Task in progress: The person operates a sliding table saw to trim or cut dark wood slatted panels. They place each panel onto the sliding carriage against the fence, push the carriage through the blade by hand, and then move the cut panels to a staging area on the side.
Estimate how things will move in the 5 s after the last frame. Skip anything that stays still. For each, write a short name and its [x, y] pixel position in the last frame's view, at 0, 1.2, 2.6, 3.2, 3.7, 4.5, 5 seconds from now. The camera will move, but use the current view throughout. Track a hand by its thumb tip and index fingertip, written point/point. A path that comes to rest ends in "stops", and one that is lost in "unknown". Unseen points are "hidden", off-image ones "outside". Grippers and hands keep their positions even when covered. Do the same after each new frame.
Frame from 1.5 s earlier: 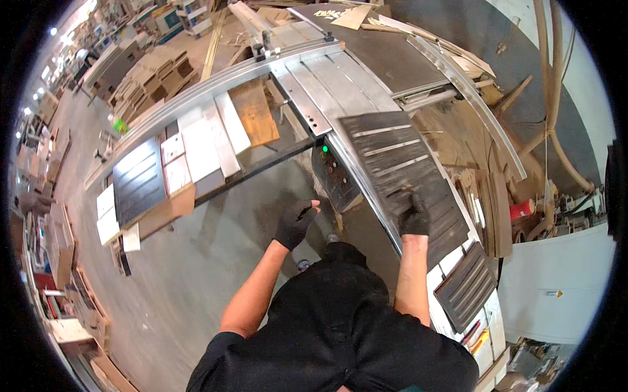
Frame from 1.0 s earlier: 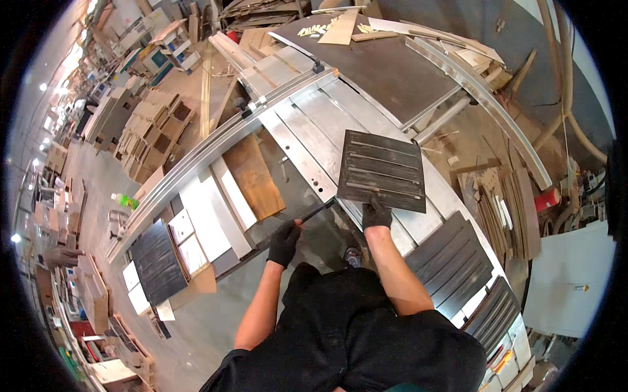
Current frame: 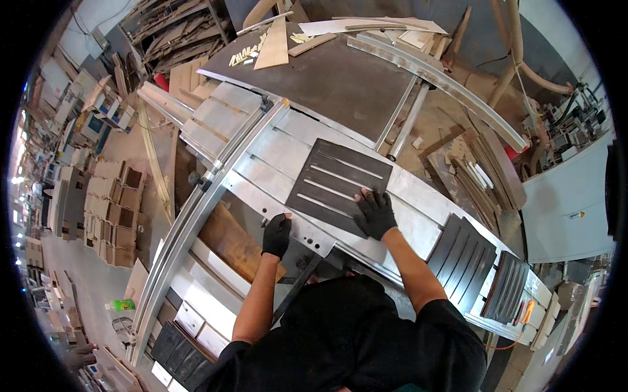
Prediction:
dark four-slot wood panel: [339, 187] [299, 156] [288, 158] stops
metal sliding saw carriage with fence: [363, 206] [363, 206] [363, 206] [351, 195] stops
left hand: [289, 221]/[289, 216] [267, 148]/[248, 129] [256, 150]/[234, 127] stops
right hand: [358, 218]/[360, 196] [301, 182]/[302, 164] [296, 181]/[296, 162] stops

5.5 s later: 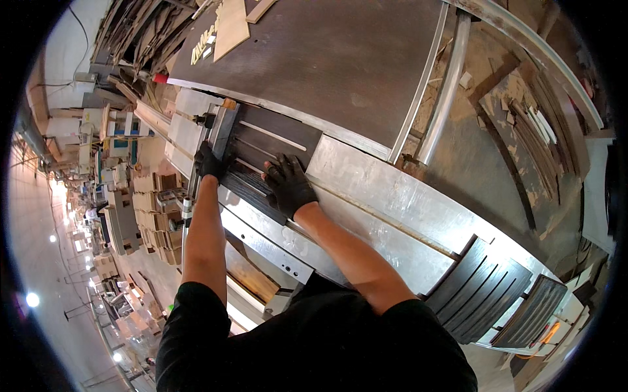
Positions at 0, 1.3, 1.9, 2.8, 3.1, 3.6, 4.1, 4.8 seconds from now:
metal sliding saw carriage with fence: [341, 204] [343, 199] [343, 198] [343, 198] [345, 198] [346, 197] [348, 196] [351, 192]
left hand: [231, 159]/[204, 140] [234, 156]/[210, 140] [235, 158]/[209, 138] [235, 155]/[208, 140] [237, 156]/[209, 139] [238, 156]/[210, 138] [238, 154]/[213, 136] [239, 149]/[215, 133]

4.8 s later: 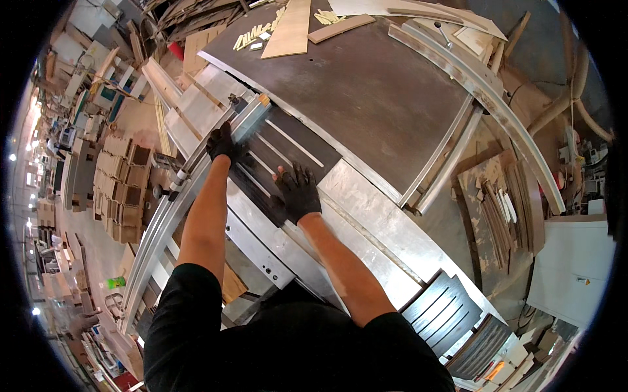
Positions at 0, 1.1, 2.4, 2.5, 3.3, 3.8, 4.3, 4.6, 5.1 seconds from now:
dark four-slot wood panel: [286, 165] [286, 163] [280, 161] [282, 160] [281, 160] [282, 161] [281, 162] [274, 166] [270, 208]
metal sliding saw carriage with fence: [339, 218] [340, 219] [333, 218] [334, 218] [330, 219] [333, 219] [332, 219] [327, 223] [327, 233]
right hand: [275, 195]/[276, 175] [275, 196]/[276, 174] [275, 194]/[276, 172] [276, 194]/[277, 172] [275, 194]/[275, 172] [275, 194]/[275, 172] [272, 193]/[275, 171] [270, 198]/[271, 175] [270, 244]/[268, 223]

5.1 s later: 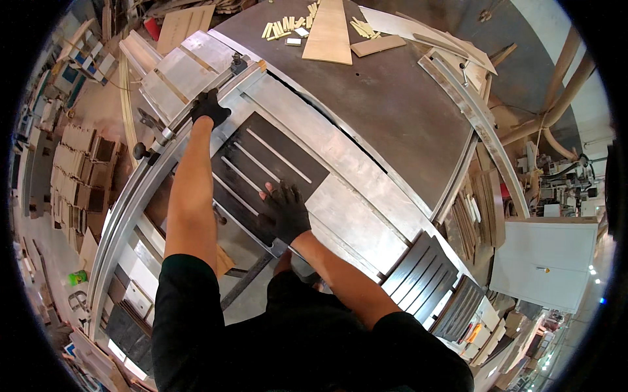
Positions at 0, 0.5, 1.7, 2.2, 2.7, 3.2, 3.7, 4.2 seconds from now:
dark four-slot wood panel: [265, 176] [268, 182] [272, 187] [269, 188] [253, 176] [225, 221] [221, 291] [218, 301]
metal sliding saw carriage with fence: [329, 201] [331, 205] [337, 211] [337, 232] stops
left hand: [226, 113]/[215, 89] [228, 114]/[215, 90] [235, 122]/[222, 96] [236, 208]/[210, 205] [245, 215]/[241, 211] [202, 253]/[200, 249] [178, 315]/[170, 305] [174, 317]/[167, 307]
right hand: [264, 216]/[264, 192] [278, 222]/[277, 204] [284, 224]/[286, 208] [306, 209]/[314, 194] [318, 194]/[332, 174] [319, 230]/[319, 221] [308, 269]/[290, 249] [295, 282]/[276, 271]

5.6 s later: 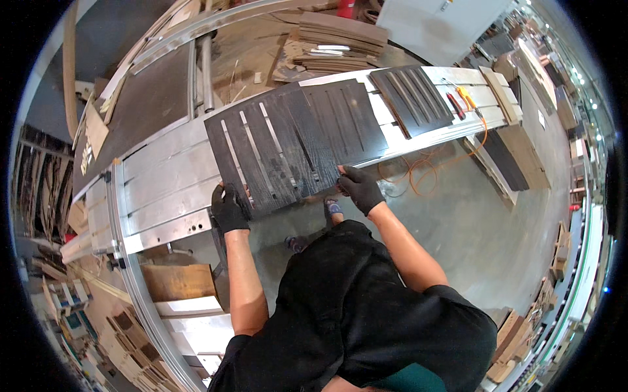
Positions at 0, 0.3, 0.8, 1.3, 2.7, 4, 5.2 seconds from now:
dark four-slot wood panel: [272, 150] [276, 131] [325, 114] [334, 111] [409, 98] stops
dark multi-slot wood panel: [412, 99] [412, 99] [412, 99] [412, 99] hidden [420, 107] [235, 198]
left hand: [229, 185]/[226, 180] [216, 153]/[215, 149] [318, 71]/[324, 73] [243, 130]/[237, 115] [377, 128]/[361, 117] [396, 145]/[392, 142] [224, 251]/[221, 241]
right hand: [340, 178]/[337, 171] [374, 140]/[375, 137] [341, 122]/[340, 84] [379, 107]/[377, 101] [417, 120]/[425, 107] [452, 117]/[449, 118] [304, 207]/[293, 203]

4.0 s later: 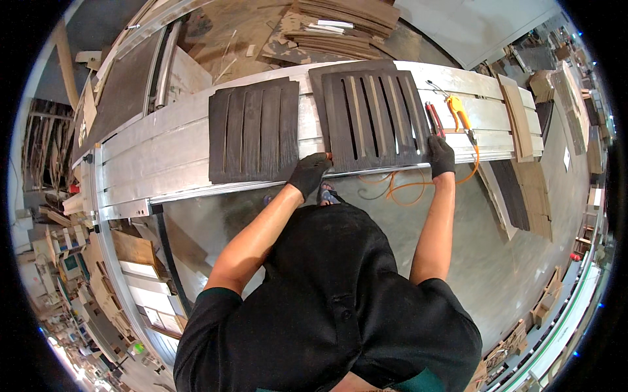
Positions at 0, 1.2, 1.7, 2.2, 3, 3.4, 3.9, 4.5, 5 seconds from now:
dark multi-slot wood panel: [378, 119] [140, 209] [155, 199] [133, 162] [129, 163] [126, 165] [127, 167] [125, 168] [132, 177]
metal sliding saw carriage with fence: [231, 137] [231, 137] [231, 137] [231, 137] [231, 137] [231, 137] [231, 137] [231, 137] [193, 186]
left hand: [330, 163]/[330, 157] [138, 243]/[138, 234] [130, 224]/[127, 221] [133, 200]/[127, 198] [116, 177]/[99, 174] [115, 177]/[97, 175] [114, 183]/[95, 180] stops
right hand: [431, 137]/[428, 136] [215, 212]/[209, 206] [172, 179]/[173, 176] [154, 157]/[158, 154] [132, 171]/[127, 159] [131, 172]/[125, 163] [136, 180]/[126, 168] [136, 180]/[126, 170] unknown

